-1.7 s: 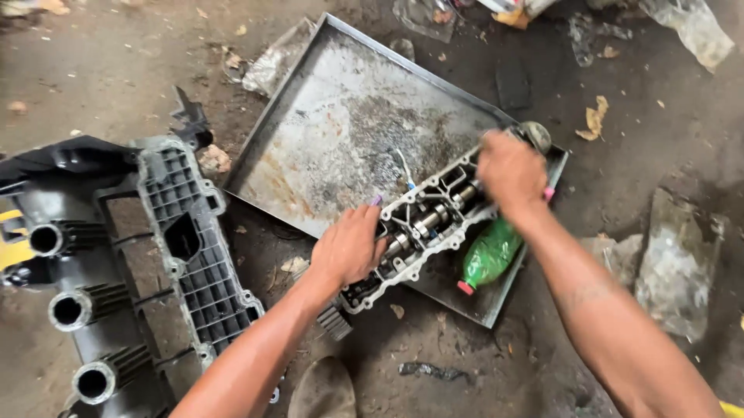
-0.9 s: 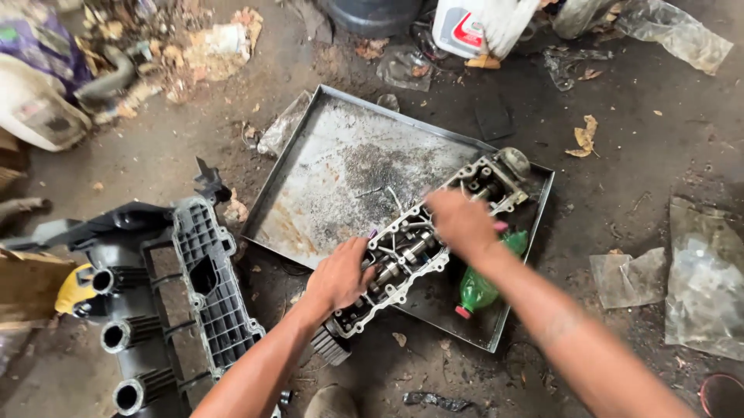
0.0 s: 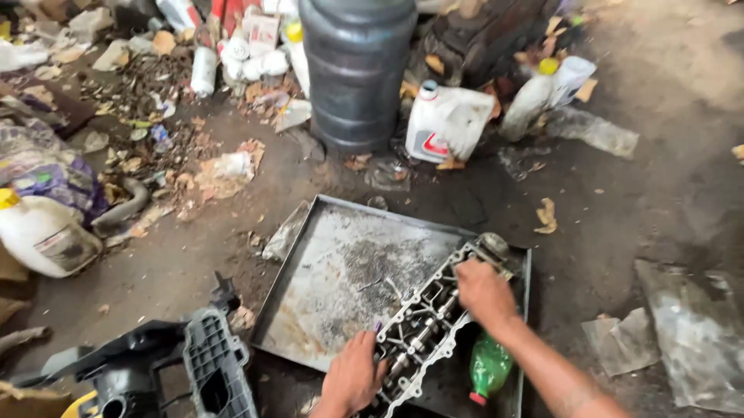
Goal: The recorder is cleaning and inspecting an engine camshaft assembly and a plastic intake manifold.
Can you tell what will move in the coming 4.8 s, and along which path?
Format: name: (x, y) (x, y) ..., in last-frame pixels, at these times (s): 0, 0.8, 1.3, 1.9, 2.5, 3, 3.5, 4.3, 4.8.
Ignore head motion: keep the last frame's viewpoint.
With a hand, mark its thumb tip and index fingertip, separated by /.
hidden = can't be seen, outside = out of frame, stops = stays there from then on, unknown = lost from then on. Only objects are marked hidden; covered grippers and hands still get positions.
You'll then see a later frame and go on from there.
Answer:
pink utility knife: hidden hidden hidden hidden hidden hidden hidden (453, 242) (472, 264)
right hand: (461, 273)/(461, 274) (637, 259)/(631, 267) (658, 308)/(651, 313) (680, 333)/(670, 336) (688, 342)/(674, 344) unknown

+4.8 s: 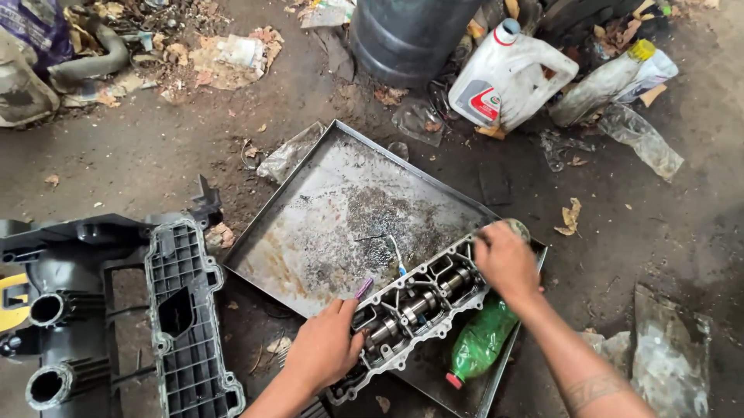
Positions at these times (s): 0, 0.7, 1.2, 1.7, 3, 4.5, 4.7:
pink utility knife: (511, 262) (488, 241) (417, 280) (479, 238) (446, 272) (493, 314) (496, 316)
left hand: (361, 336)/(351, 307) (361, 333)/(352, 306) (360, 333)/(351, 304) (360, 336)/(352, 307) (360, 335)/(353, 304) (446, 261)/(440, 249) (428, 259)/(427, 256)
right hand: (473, 239)/(475, 234) (475, 238)/(479, 240) (427, 274)/(424, 270) (469, 242)/(468, 239) (450, 275)/(439, 268) (488, 311)/(489, 293) (491, 318)/(491, 301)

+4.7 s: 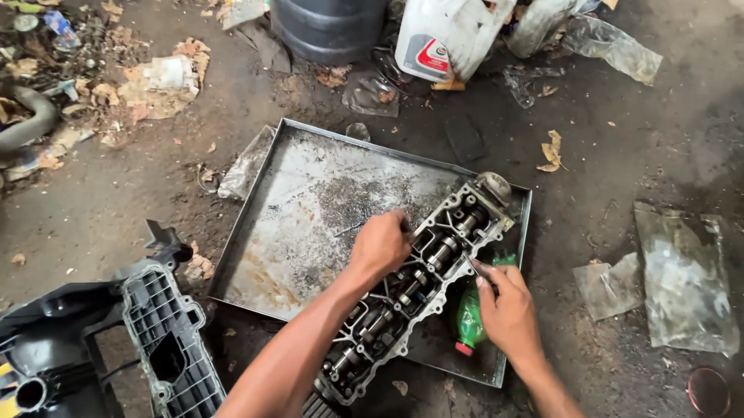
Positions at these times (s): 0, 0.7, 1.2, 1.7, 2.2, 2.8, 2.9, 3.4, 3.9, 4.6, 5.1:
pink utility knife: (486, 276) (486, 244) (487, 230) (505, 209) (501, 183) (500, 194) (532, 195) (534, 176) (524, 173) (503, 249) hidden
left hand: (406, 237)/(406, 234) (398, 301)/(377, 283) (397, 303)/(377, 289) (394, 302)/(374, 293) (393, 304)/(376, 286) (393, 305)/(377, 286) (393, 305)/(375, 283) (395, 306)/(376, 291) stops
right hand: (481, 280)/(478, 262) (453, 224)/(453, 221) (457, 215)/(456, 214) (463, 199)/(463, 193) (457, 205)/(451, 201) (465, 185)/(483, 182) (468, 192)/(480, 187) (490, 212)/(485, 205) (476, 212)/(476, 208) (470, 211)/(470, 215) (466, 213)/(468, 225)

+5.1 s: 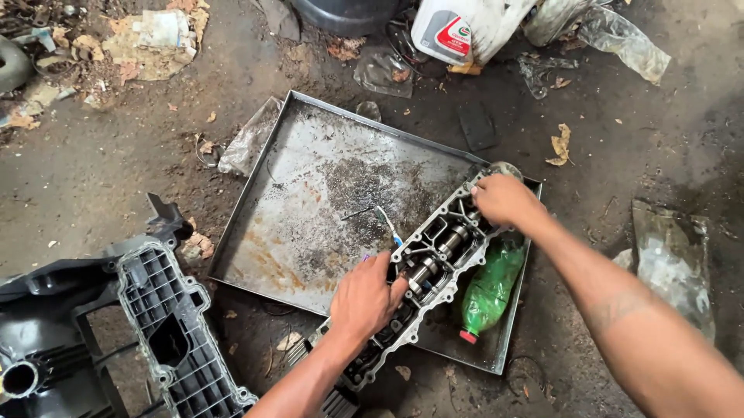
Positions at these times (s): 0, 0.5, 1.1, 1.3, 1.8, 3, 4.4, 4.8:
pink utility knife: hidden hidden (502, 132) (516, 134) (545, 158) (474, 182) (525, 156) (500, 165)
right hand: (472, 192)/(472, 204) (478, 192)/(479, 199) (481, 187)/(480, 184) (486, 189)/(484, 186) (476, 188)/(482, 187) (478, 183)/(473, 175) (481, 191)/(469, 185) (497, 159)/(489, 146)

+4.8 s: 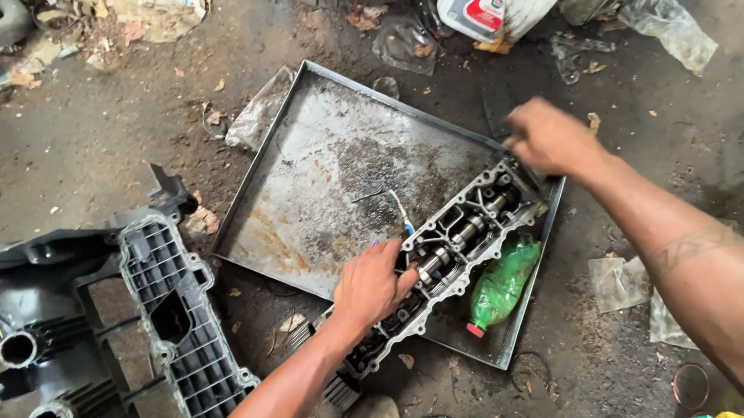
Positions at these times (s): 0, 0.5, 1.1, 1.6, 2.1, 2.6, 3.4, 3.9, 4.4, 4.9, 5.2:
pink utility knife: (521, 150) (490, 157) (535, 192) (519, 178) (501, 164) (529, 180) (574, 206) (581, 184) (588, 163) (532, 205) (530, 218)
right hand: (519, 143)/(512, 129) (483, 175)/(488, 169) (489, 154)/(501, 153) (492, 173)/(492, 171) (495, 175)/(493, 169) (498, 180)/(500, 174) (517, 173)/(517, 167) (513, 170)/(508, 163) (520, 172)/(523, 171) (515, 170)/(519, 164) (506, 164)/(502, 170)

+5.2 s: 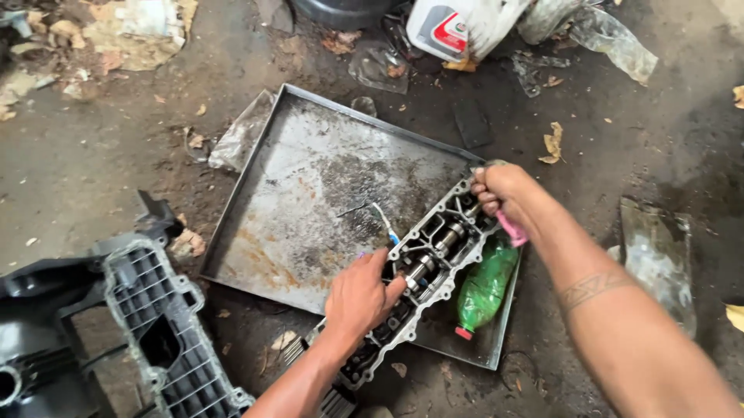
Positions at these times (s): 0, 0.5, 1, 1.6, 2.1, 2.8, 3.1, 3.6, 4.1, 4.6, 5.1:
pink utility knife: (506, 223) hidden hidden (509, 104) (514, 102) hidden hidden hidden (500, 101) (509, 107) (523, 127)
right hand: (479, 173)/(476, 179) (488, 169)/(491, 181) (488, 181)/(486, 201) (481, 171)/(481, 165) (488, 171)/(486, 170) (483, 179)/(486, 179) (484, 164)/(483, 177) (476, 177)/(490, 179) (475, 168)/(484, 164) (472, 179)/(475, 172) (473, 177)/(475, 165)

